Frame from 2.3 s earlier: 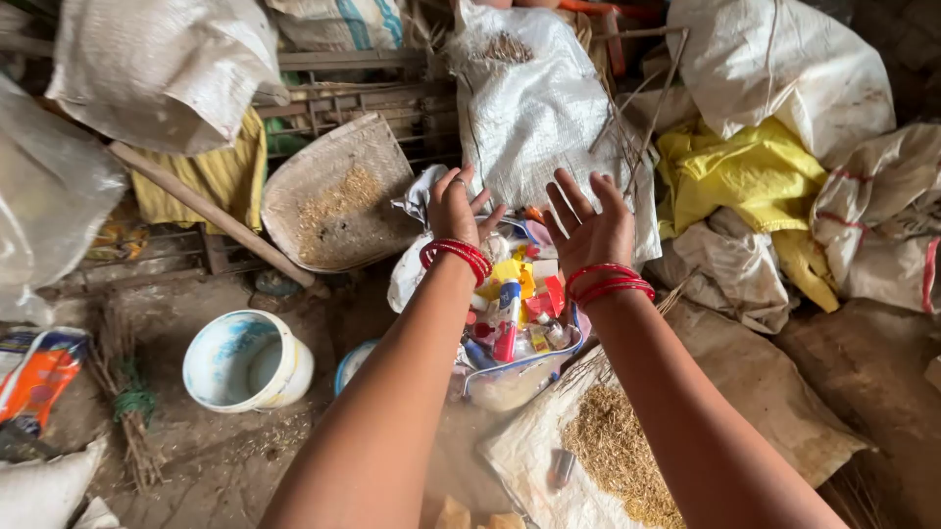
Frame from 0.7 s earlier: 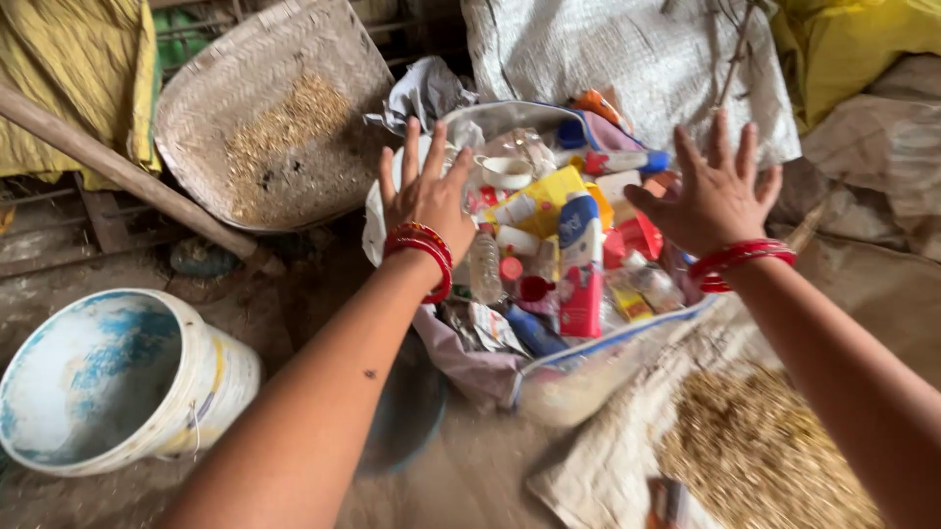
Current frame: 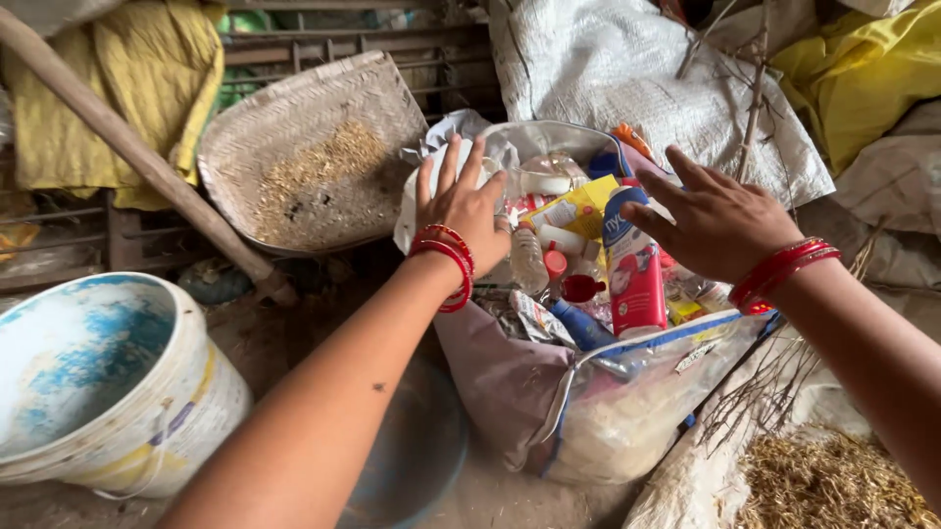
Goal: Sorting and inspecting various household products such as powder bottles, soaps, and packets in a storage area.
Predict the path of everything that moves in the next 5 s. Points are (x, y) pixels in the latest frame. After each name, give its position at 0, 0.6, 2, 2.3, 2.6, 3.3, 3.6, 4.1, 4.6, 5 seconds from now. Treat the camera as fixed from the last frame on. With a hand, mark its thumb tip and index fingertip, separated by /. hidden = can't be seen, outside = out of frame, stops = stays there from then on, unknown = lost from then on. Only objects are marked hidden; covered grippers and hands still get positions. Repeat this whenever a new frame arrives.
small clear bottle with red cap: (528, 260) (528, 260) (528, 260) (528, 260) (528, 260) (513, 254) (501, 212) (518, 192) (475, 182) (439, 174)
left hand: (492, 234)/(502, 176) (501, 262)/(483, 203) (463, 245)/(449, 202) (498, 241)/(496, 227) (517, 254)/(515, 231) (521, 263)/(487, 214) (484, 219)/(482, 200) (522, 221)/(522, 194) (489, 211)/(474, 181) (464, 210)/(450, 184)
right hand: (629, 216)/(641, 164) (616, 227)/(642, 177) (570, 231)/(578, 192) (545, 260)/(543, 229) (545, 258)/(550, 235) (551, 268)/(529, 246) (539, 225)/(529, 210) (526, 207)/(537, 201) (484, 191)/(492, 177) (447, 192)/(451, 175)

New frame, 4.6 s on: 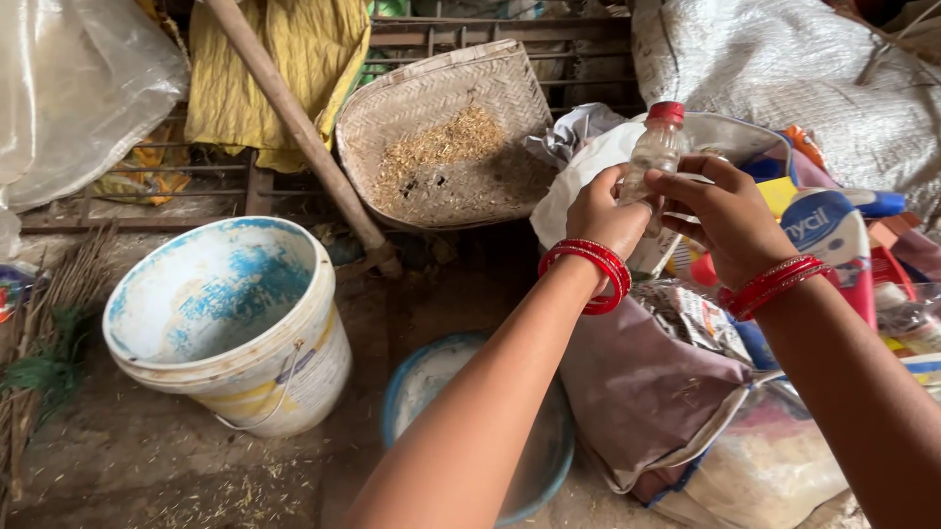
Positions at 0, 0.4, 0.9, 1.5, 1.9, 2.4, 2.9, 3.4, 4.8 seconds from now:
small clear bottle with red cap: (654, 165) (615, 151) (497, 170) (268, 148) (221, 177) (243, 187) (236, 201) hidden hidden
left hand: (653, 200)/(633, 169) (626, 196)/(609, 168) (519, 196)/(512, 182) (278, 145)/(311, 158) (237, 159)/(275, 190) (258, 162)/(274, 206) (250, 173)/(265, 206) (285, 175)/(267, 190) (704, 173)/(690, 159)
right hand: (657, 177)/(660, 165) (621, 172)/(620, 157) (521, 185)/(520, 171) (339, 182)/(340, 159) (284, 209)/(291, 186) (290, 207)/(297, 191) (279, 217)/(299, 196) (293, 184)/(316, 176) (762, 223)/(796, 178)

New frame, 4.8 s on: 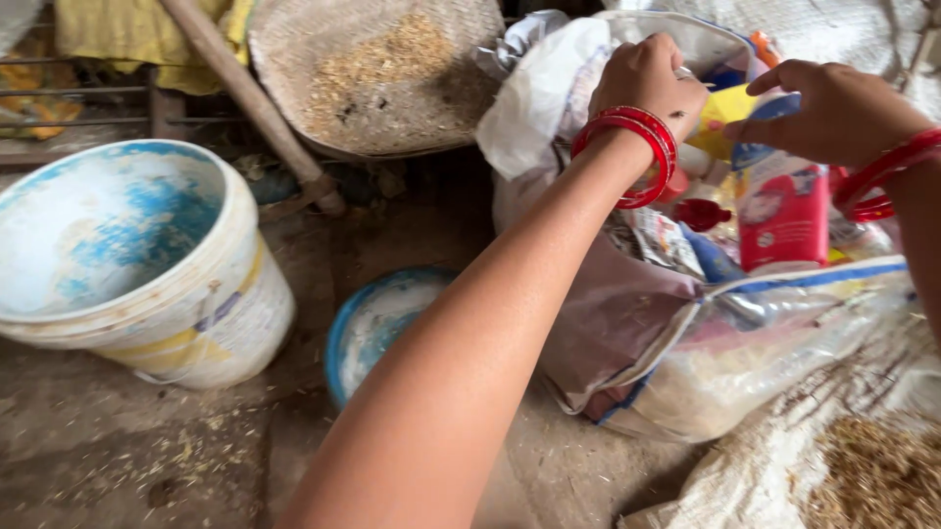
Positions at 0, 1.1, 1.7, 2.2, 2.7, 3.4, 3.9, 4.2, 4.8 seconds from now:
Nycil powder bottle: (781, 191) (707, 25) (592, 14) (471, 16) outside (23, 11) (59, 216) (59, 216) hidden
left hand: (687, 80)/(671, 67) (667, 38)/(654, 31) (590, 13)/(571, 37) (464, 20)/(470, 44) (337, 32)/(344, 51) (78, 48)/outside (82, 67)/outside (122, 41)/(31, 37) (361, 9)/(333, 4)
right hand: (737, 142)/(773, 93) (700, 7)/outside (603, 18)/(600, 12) (478, 32)/(496, 2) (336, 41)/outside (115, 72)/(131, 19) (125, 111)/(145, 70) (140, 85)/(154, 45) (384, 94)/(383, 31)

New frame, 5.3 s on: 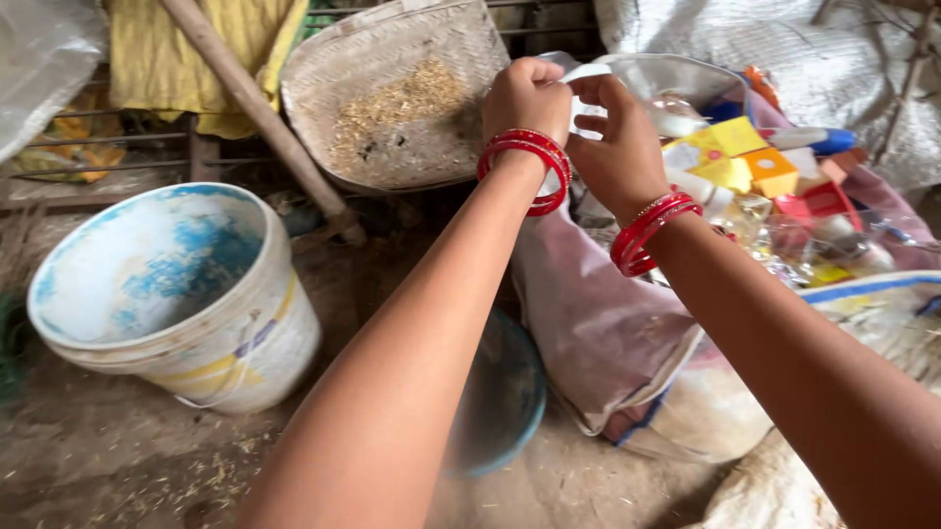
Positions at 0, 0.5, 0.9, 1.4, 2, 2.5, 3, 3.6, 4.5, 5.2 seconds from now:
small cream bottle with white cap: (701, 193) hidden hidden hidden hidden (745, 132) (760, 63) (716, 43) (595, 96) (422, 90)
left hand: (550, 86)/(552, 72) (661, 100)/(659, 78) (694, 127)/(690, 111) (730, 145)/(702, 128) (714, 162)/(687, 130) (730, 137)/(700, 98) (740, 99)/(725, 83) (696, 65)/(676, 62) (536, 103)/(546, 127) (393, 56)/(442, 78)
right hand: (556, 138)/(571, 87) (666, 147)/(680, 97) (720, 172)/(735, 129) (713, 202)/(721, 176) (715, 211)/(721, 183) (737, 128)/(760, 108) (781, 60)/(785, 41) (726, 59)/(715, 35) (630, 84)/(604, 96) (511, 53)/(437, 75)

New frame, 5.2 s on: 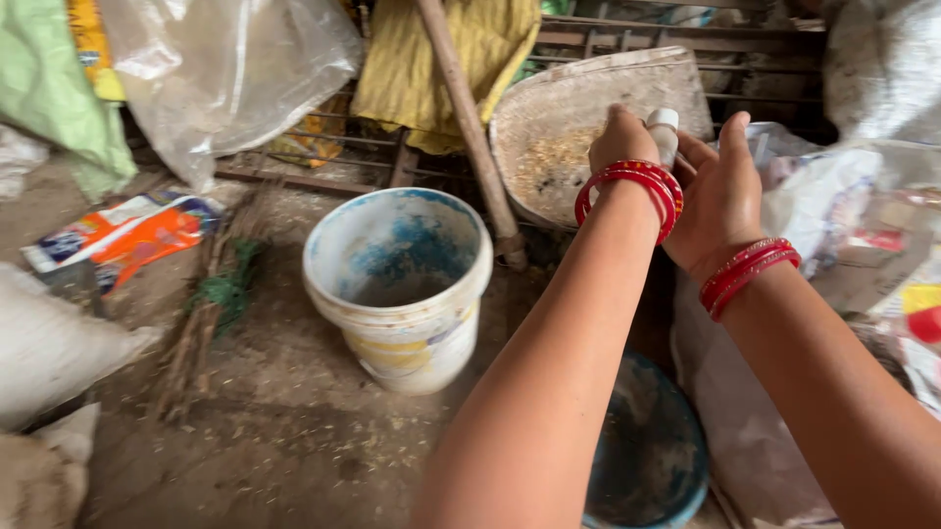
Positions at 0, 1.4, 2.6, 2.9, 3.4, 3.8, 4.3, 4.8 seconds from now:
left hand: (616, 105)/(654, 129) (457, 171)/(470, 192) (521, 170)/(512, 183) (610, 162)/(595, 173) (731, 178)/(726, 183) (833, 190)/(810, 188) (927, 216)/(905, 211) outside
right hand: (750, 115)/(653, 126) (474, 206)/(472, 204) (525, 194)/(520, 195) (612, 187)/(603, 184) (751, 196)/(761, 158) (864, 198)/(869, 156) outside outside

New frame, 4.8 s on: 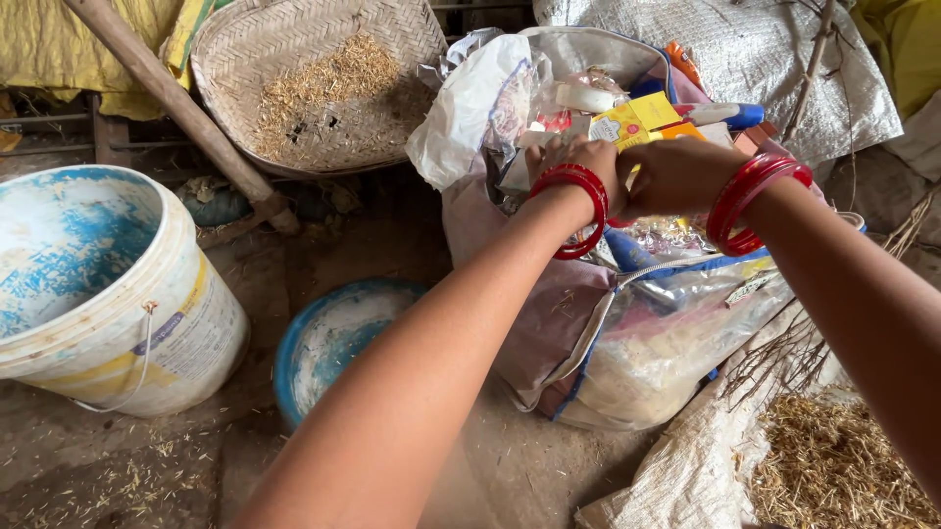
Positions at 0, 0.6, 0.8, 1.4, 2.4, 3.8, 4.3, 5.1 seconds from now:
slim blue bottle: (629, 251) (629, 251) (639, 230) (615, 117) (520, 83) (286, 17) (89, 82) (56, 220)
left hand: (629, 201)/(605, 169) (606, 195)/(601, 173) (611, 169)/(595, 146) (621, 117)/(607, 128) (523, 74)/(510, 97) (313, 33)/(326, 64) (136, 75)/(140, 102) outside
right hand: (620, 221)/(623, 185) (604, 250)/(621, 218) (617, 192)/(627, 165) (634, 70)/(646, 77) (535, 97)/(522, 90) (338, 71)/(341, 47) (183, 148)/(157, 92) (133, 116)/(95, 133)

